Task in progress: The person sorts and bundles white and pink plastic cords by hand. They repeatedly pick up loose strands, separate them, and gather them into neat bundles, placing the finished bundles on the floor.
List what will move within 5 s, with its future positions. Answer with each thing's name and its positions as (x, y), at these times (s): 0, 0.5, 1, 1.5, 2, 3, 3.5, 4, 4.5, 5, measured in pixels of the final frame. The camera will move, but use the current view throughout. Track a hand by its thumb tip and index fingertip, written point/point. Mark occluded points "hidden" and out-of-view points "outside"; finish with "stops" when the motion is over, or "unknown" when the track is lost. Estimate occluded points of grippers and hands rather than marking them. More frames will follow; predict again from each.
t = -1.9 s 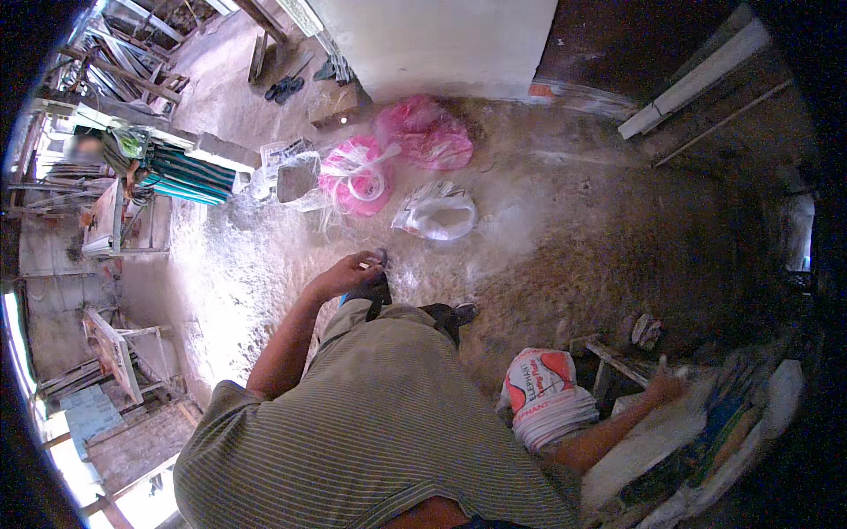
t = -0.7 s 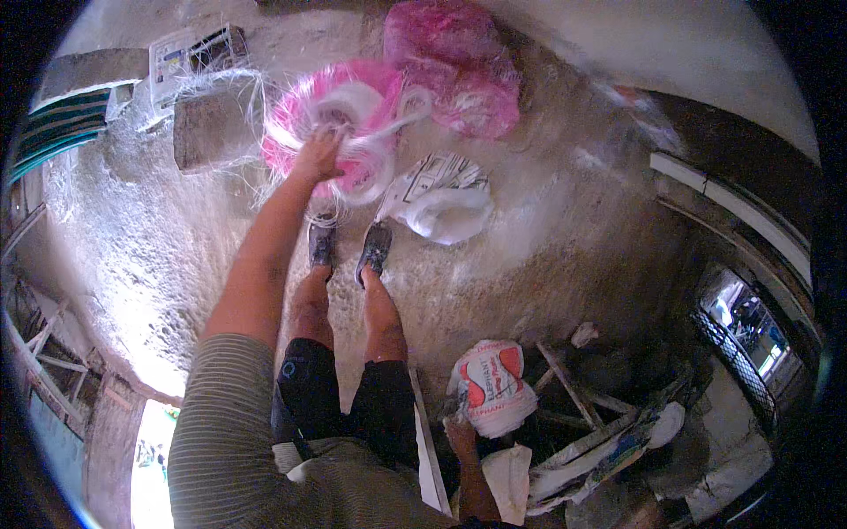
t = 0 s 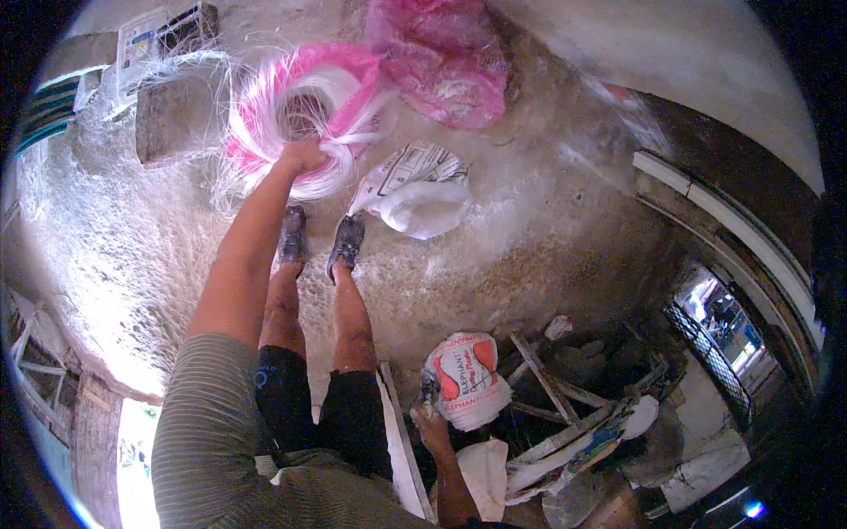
bundle of white fiber cords: (312, 148) (310, 150) (291, 124) (308, 229) (253, 440) hidden hidden hidden hidden hidden
plaster-stained knife: (427, 394) (425, 388) (428, 389) (434, 382) (470, 338) (362, 409) hidden hidden hidden outside
left hand: (323, 152)/(313, 136) (324, 156)/(316, 141) (314, 147)/(308, 135) (339, 270)/(342, 253) (242, 385)/(234, 364) unknown
right hand: (410, 409)/(413, 412) (409, 402)/(412, 408) (413, 409)/(415, 415) (419, 407)/(423, 411) (448, 362)/(453, 362) (115, 393)/(86, 360) (182, 509)/(154, 468) unknown

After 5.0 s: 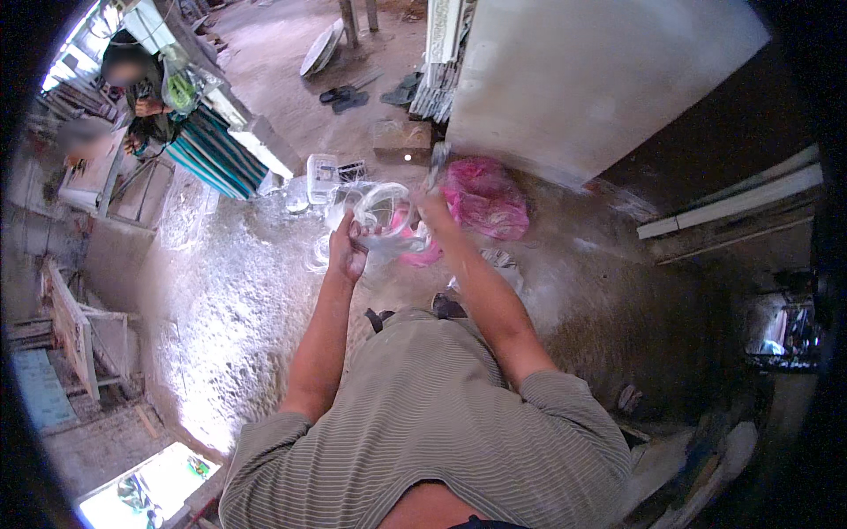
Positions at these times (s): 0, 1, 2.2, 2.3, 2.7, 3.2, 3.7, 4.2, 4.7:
bundle of white fiber cords: (381, 222) (416, 161) (317, 108) (330, 128) (320, 131) (373, 188) (343, 170) (326, 212) (311, 223)
plaster-stained knife: (435, 168) (547, 23) (518, 176) (485, 127) (345, 86) (345, 91) (363, 78) (408, 260) (394, 205)
left hand: (349, 211)/(350, 226) (364, 206)/(407, 202) (246, 38)/(264, 34) (262, 43)/(281, 40) (259, 63)/(286, 57) (357, 242)/(344, 204) (358, 154)/(373, 161) (249, 165)/(275, 156) (200, 194)/(230, 179)
right hand: (404, 195)/(408, 191) outside (488, 182)/(496, 179) (444, 161)/(448, 144) (327, 150)/(348, 111) (345, 151)/(351, 140) (373, 119)/(386, 114) (419, 263)/(423, 258) (389, 217)/(405, 206)

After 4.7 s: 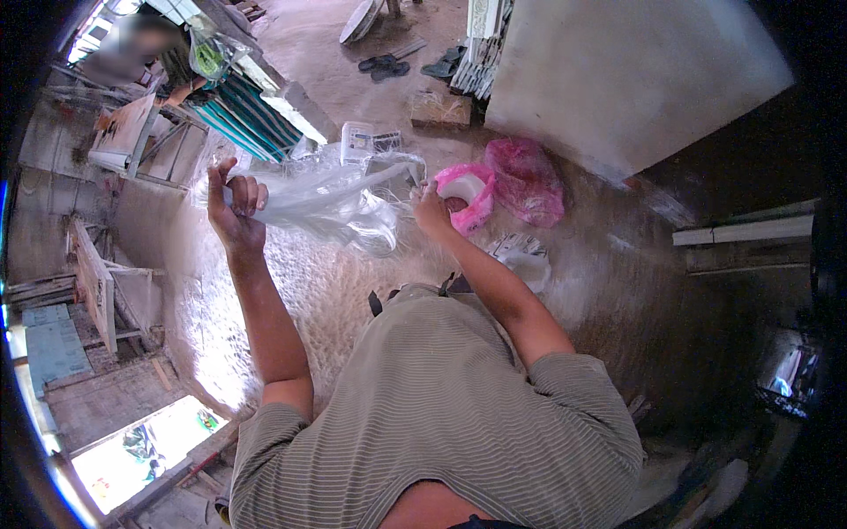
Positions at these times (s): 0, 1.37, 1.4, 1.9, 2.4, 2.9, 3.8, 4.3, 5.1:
bundle of white fiber cords: (318, 201) (429, 183) (432, 183) (480, 156) (419, 131) (397, 158) (360, 152) (334, 150) (351, 177)
plaster-stained knife: (416, 183) (446, 162) (456, 161) (531, 152) (655, 197) (526, 166) (448, 190) (435, 198) (558, 149)
left hand: (206, 172)/(236, 157) (432, 195)/(433, 180) (436, 195)/(437, 177) (496, 176)/(500, 160) (444, 117)/(439, 120) (397, 91)/(391, 91) (285, 112)/(295, 132) (224, 129)/(245, 143) (244, 153)/(265, 166)
right hand: (410, 194)/(427, 183) (474, 184)/(479, 162) (483, 184)/(489, 165) (564, 179)/(559, 166) (657, 216)/(648, 214) (487, 181)/(495, 166) (452, 190)/(455, 190) (437, 183)/(437, 190) (512, 164)/(516, 160)

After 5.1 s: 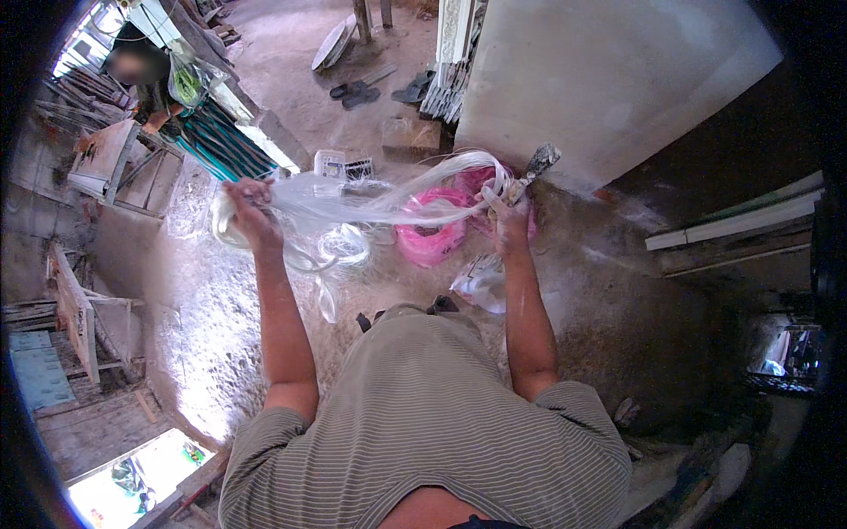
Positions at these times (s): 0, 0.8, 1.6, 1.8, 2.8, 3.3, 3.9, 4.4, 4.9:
bundle of white fiber cords: (331, 206) (396, 242) (358, 194) (350, 188) (339, 193) (337, 210) (301, 195) (315, 211) (371, 195)
plaster-stained knife: (531, 172) (370, 183) (434, 241) (425, 234) (435, 231) (462, 242) (540, 248) (556, 241) (418, 198)
left hand: (226, 183)/(247, 196) (407, 223)/(395, 186) (337, 167)/(349, 174) (336, 168)/(349, 177) (312, 171)/(326, 182) (306, 185)/(321, 189) (255, 165)/(266, 177) (313, 177)/(318, 190) (390, 202)/(385, 193)
right hand: (486, 189)/(490, 185) (363, 206)/(353, 187) (426, 246)/(429, 242) (420, 242)/(427, 240) (440, 242)/(444, 231) (465, 254)/(469, 250) (534, 247)/(541, 250) (550, 236)/(552, 240) (445, 220)/(450, 196)

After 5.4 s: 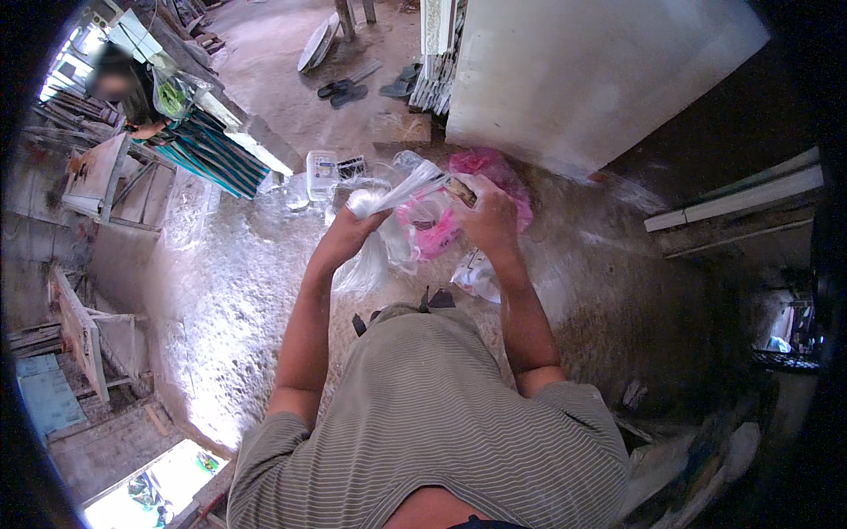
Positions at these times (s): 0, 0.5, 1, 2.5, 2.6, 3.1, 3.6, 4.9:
bundle of white fiber cords: (373, 212) (319, 199) (414, 195) (279, 184) (274, 189) (263, 193) (282, 183) (312, 172)
plaster-stained knife: (437, 177) (546, 195) (464, 183) (300, 101) (300, 102) (291, 88) (354, 205) (396, 198)
left hand: (389, 212)/(387, 205) (330, 202)/(329, 211) (428, 219)/(421, 211) (276, 146)/(268, 143) (262, 148)/(256, 147) (225, 159)/(236, 161) (211, 159)/(221, 169) (243, 133)/(255, 148)
right hand: (451, 198)/(459, 181) (538, 190)/(539, 198) (436, 197)/(446, 189) (305, 136)/(319, 120) (305, 139)/(319, 127) (292, 119)/(311, 99) (356, 205)/(366, 199) (391, 216)/(402, 205)

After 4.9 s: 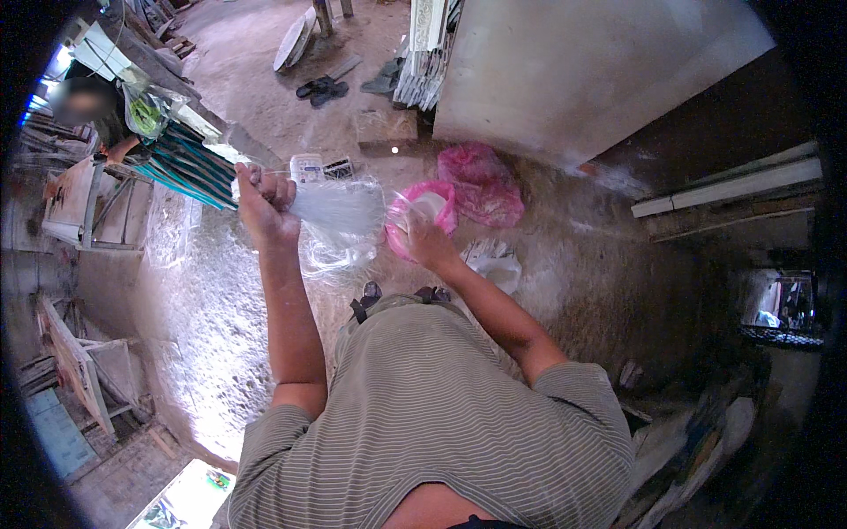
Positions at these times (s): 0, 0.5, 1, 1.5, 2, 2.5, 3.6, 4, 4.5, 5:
bundle of white fiber cords: (324, 204) (294, 190) (301, 181) (317, 183) (337, 196) (337, 194) (323, 188) (317, 190) (312, 184) (328, 171)
plaster-stained knife: (404, 214) (435, 256) (400, 254) (391, 227) (411, 231) (416, 225) (399, 230) (400, 232) (414, 212) (406, 211)
left hand: (239, 163)/(256, 180) (200, 186)/(221, 197) (226, 175)/(248, 175) (233, 170)/(257, 171) (257, 179)/(279, 185) (248, 184)/(273, 189) (235, 178)/(257, 183) (228, 183)/(251, 190) (224, 179)/(246, 183) (238, 157)/(259, 165)
right hand: (399, 233)/(410, 221) (434, 264)/(441, 254) (396, 269)/(406, 254) (390, 245)/(396, 227) (409, 248)/(413, 231) (418, 239)/(420, 221) (390, 250)/(403, 239) (393, 251)/(400, 237) (425, 234)/(440, 225) (406, 227)/(414, 215)

